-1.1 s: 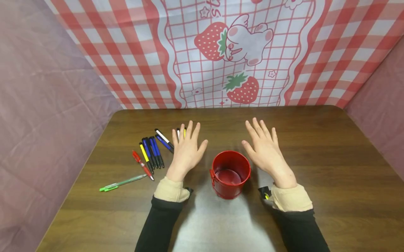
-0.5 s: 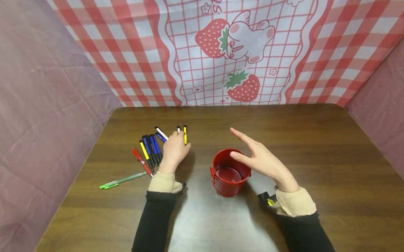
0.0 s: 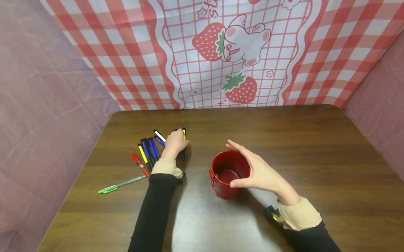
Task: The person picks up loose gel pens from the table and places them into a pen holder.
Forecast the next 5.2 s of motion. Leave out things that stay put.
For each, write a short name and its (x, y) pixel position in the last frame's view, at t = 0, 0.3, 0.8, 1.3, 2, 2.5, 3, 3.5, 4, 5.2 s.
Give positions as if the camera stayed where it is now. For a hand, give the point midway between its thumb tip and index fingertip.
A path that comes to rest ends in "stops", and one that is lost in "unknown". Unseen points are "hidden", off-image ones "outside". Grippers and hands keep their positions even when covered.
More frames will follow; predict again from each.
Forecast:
yellow pen with black ends: (184, 143) (184, 143) (185, 143) (186, 142) (186, 136) (188, 128) (202, 135) (213, 146) (217, 153) (219, 163)
left hand: (189, 139) (187, 138) (187, 138) (189, 138) (190, 134) (195, 126) (209, 133) (218, 143) (218, 146) (221, 152)
right hand: (232, 161) (236, 164) (233, 167) stops

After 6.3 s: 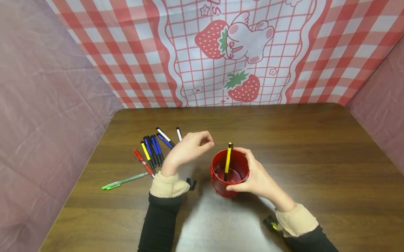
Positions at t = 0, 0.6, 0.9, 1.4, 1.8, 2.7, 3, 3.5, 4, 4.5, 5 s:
white pen with black ends: (181, 139) (181, 139) (181, 139) (181, 139) (181, 139) (183, 144) (181, 144) (183, 144) (184, 140) (191, 136) (192, 130)
left hand: (217, 145) (200, 134) (191, 130) (182, 130) (182, 131) (184, 134) (183, 133) (185, 133) (185, 130) (188, 122) (189, 115)

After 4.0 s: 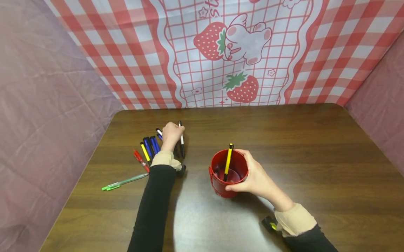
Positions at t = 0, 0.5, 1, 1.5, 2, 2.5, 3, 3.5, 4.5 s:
white pen with black ends: (182, 139) (187, 135) (187, 129) (194, 130) (207, 132) (216, 142) (217, 149) (221, 154) (224, 159)
left hand: (185, 131) (187, 123) (188, 116) (196, 117) (209, 122) (220, 132) (222, 135) (224, 139) (229, 143)

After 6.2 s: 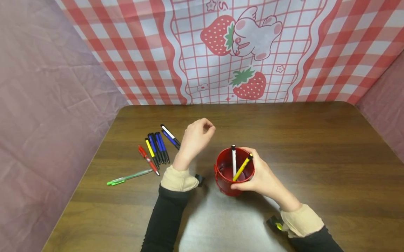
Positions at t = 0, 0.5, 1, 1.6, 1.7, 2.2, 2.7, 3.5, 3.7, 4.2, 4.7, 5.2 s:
white pen with black ends: (172, 137) (172, 137) (172, 137) (172, 137) (172, 137) (172, 137) (172, 137) (185, 142) (186, 141) (193, 136) (219, 123) (224, 118)
left hand: (217, 127) (196, 125) (183, 124) (175, 128) (174, 127) (173, 127) (174, 128) (175, 129) (174, 129) (178, 127) (180, 117) (193, 113)

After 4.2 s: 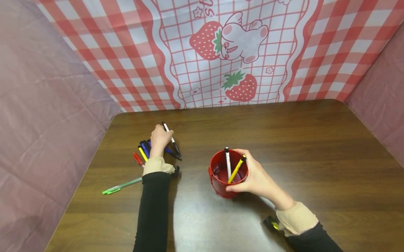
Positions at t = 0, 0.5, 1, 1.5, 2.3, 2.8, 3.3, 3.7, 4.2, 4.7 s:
white pen with black ends: (172, 139) (172, 126) (183, 121) (198, 127) (214, 145) (220, 152) (223, 154) (225, 158) stops
left hand: (172, 131) (173, 121) (184, 117) (202, 122) (218, 138) (225, 144) (225, 143) (229, 146) stops

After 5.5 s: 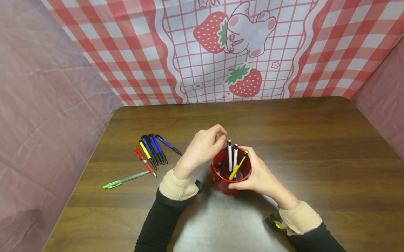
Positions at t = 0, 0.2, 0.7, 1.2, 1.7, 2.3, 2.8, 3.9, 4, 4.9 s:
blue pen with black ends: (169, 146) (169, 146) (169, 146) (169, 146) (169, 146) (169, 146) (169, 146) (169, 147) (168, 147) (159, 137)
left hand: (230, 136) (223, 132) (193, 123) (179, 126) (172, 133) (166, 134) (168, 137) (170, 137) (169, 137) (165, 117)

